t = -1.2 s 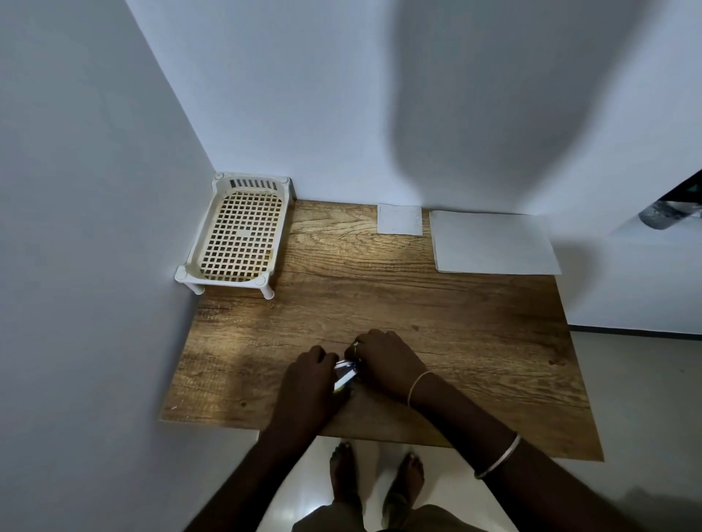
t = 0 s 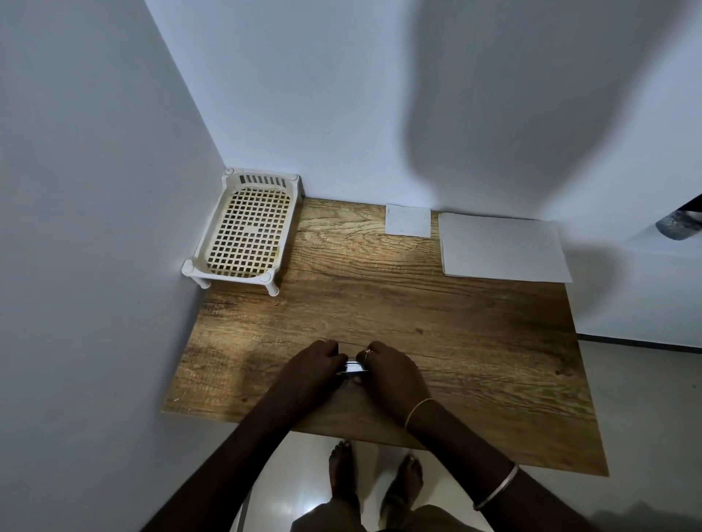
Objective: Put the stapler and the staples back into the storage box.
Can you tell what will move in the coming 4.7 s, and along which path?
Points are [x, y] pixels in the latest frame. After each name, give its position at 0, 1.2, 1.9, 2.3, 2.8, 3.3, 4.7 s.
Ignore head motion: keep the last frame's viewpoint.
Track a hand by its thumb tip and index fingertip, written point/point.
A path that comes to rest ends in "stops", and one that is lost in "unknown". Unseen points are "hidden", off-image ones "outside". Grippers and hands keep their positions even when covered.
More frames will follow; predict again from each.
silver metal stapler: [352, 367] [306, 276] [243, 207] [245, 208] [249, 181] [252, 184] [264, 184]
left hand: [338, 380]/[341, 369] [303, 291]/[304, 274] [242, 232]/[245, 220] [244, 232]/[247, 217] [245, 207]/[252, 190] [250, 207]/[255, 194] [377, 186]/[379, 165]
right hand: [359, 372]/[358, 366] [320, 288]/[322, 281] [255, 224]/[262, 220] [252, 225]/[262, 221] [267, 202]/[269, 197] [268, 204]/[272, 199] [439, 211]/[451, 191]

